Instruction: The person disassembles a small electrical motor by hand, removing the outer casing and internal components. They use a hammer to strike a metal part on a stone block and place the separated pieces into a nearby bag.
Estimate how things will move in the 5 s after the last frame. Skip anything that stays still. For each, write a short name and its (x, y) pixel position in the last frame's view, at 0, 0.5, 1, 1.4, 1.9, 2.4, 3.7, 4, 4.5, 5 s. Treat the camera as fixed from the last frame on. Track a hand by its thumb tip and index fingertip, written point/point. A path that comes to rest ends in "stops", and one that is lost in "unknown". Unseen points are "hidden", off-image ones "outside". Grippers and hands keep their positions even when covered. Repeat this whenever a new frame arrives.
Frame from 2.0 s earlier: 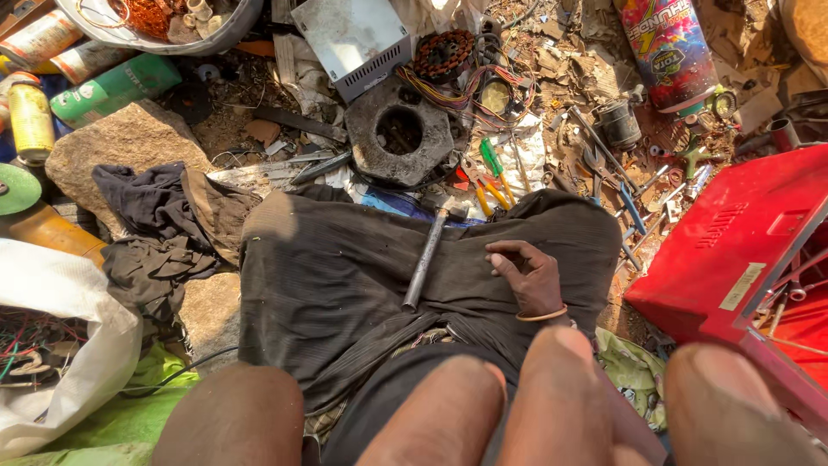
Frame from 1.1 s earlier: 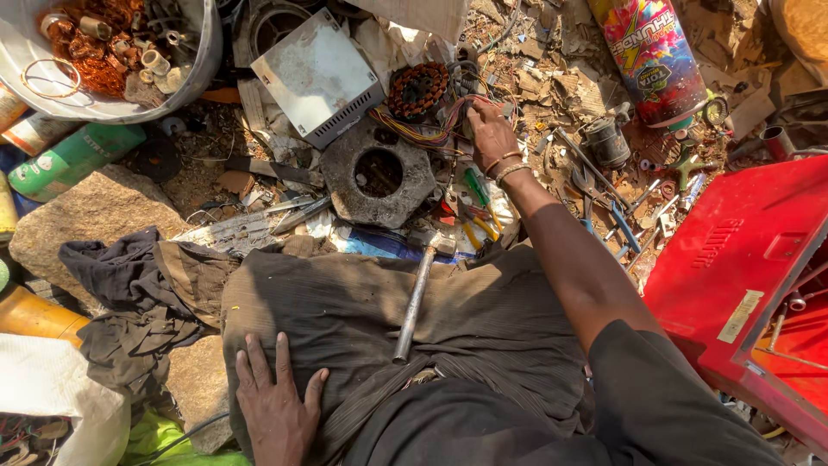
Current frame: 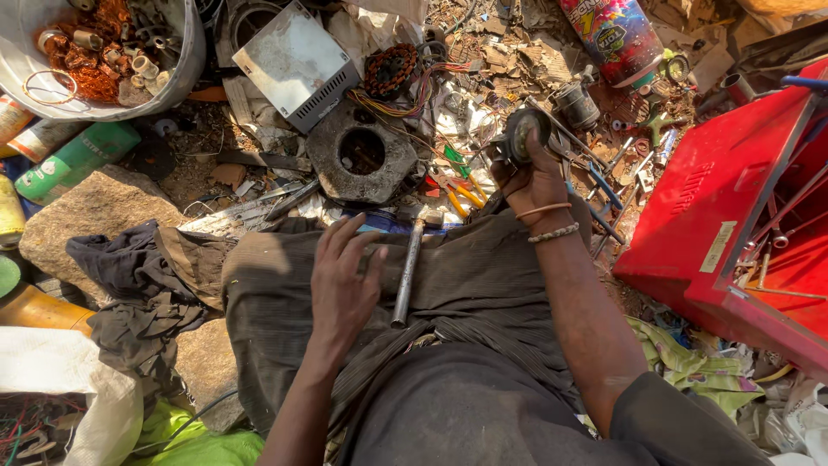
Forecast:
metal-handled hammer: (410, 265) (410, 265) (415, 262) (422, 258) (429, 193) (406, 174) (444, 250) stops
small round motor with metal casing: (524, 133) (435, 182) (354, 182) (356, 158) (335, 162) (332, 160) (385, 208) (372, 210) (357, 240) (339, 251)
thin metal motor piece: hidden hidden hidden hidden hidden hidden (421, 204) (468, 213) (455, 151) hidden
left hand: (385, 251)/(373, 233) (426, 174)/(423, 167) (362, 189)/(341, 163) (363, 173)/(349, 155) (349, 173)/(340, 159) (343, 173)/(335, 160) (382, 206)/(369, 186) (367, 211)/(358, 194) (374, 218)/(360, 208) (368, 223)/(360, 199)
right hand: (535, 135)/(515, 130) (444, 194)/(436, 181) (413, 236)/(429, 221) (413, 243)/(428, 232) (410, 208)/(427, 172) (388, 195)/(403, 151) (430, 210)/(433, 200) (473, 212)/(461, 207) (455, 133)/(454, 117) (362, 239)/(353, 214)

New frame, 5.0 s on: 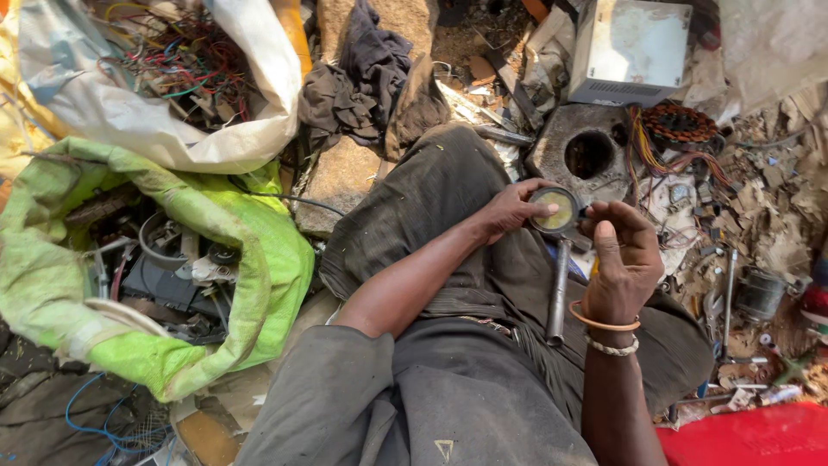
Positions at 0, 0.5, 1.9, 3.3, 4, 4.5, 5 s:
small round motor with metal casing: (552, 210) (579, 206) (544, 187) (488, 156) (614, 157) (590, 171) (594, 167)
blue-handled metal snips: (724, 339) (724, 339) (724, 339) (732, 327) (789, 352) (655, 224) (624, 220)
left hand: (554, 209)/(559, 187) (581, 219)/(592, 187) (550, 200)/(542, 167) (478, 126)/(498, 139) (618, 162)/(612, 165) (600, 176)/(596, 171) (612, 169)/(603, 166)
right hand: (602, 221)/(614, 198) (602, 246)/(603, 230) (606, 241)/(594, 231) (731, 325)/(772, 330) (799, 359)/(780, 336) (650, 272)/(683, 226) (616, 257)/(637, 216)

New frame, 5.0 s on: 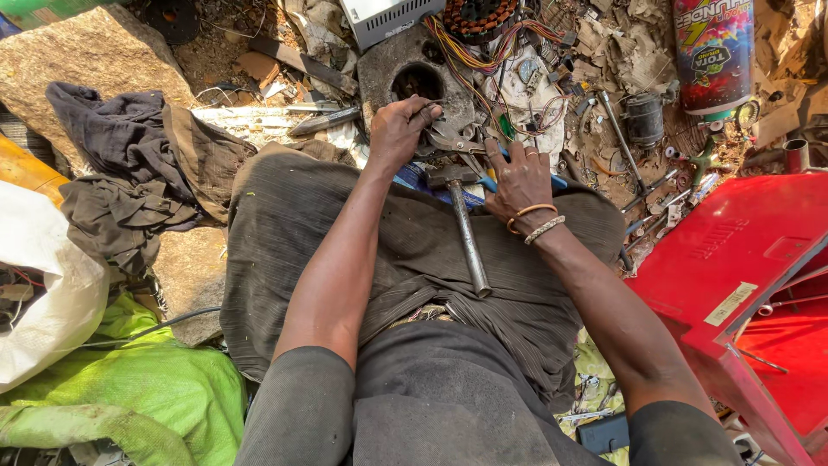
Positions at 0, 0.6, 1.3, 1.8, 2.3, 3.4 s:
small round motor with metal casing: (424, 115) (400, 124) (457, 188) hidden hidden hidden
blue-handled metal snips: (481, 151) (511, 153) (651, 221) stops
left hand: (440, 109)/(434, 107) (404, 107)/(409, 106) (466, 194)/(463, 178) outside/(694, 450) outside outside
right hand: (496, 187)/(492, 140) (535, 183)/(527, 139) (491, 188)/(493, 163) (408, 184)/(398, 181) (334, 211)/(335, 196) (286, 219)/(285, 202)

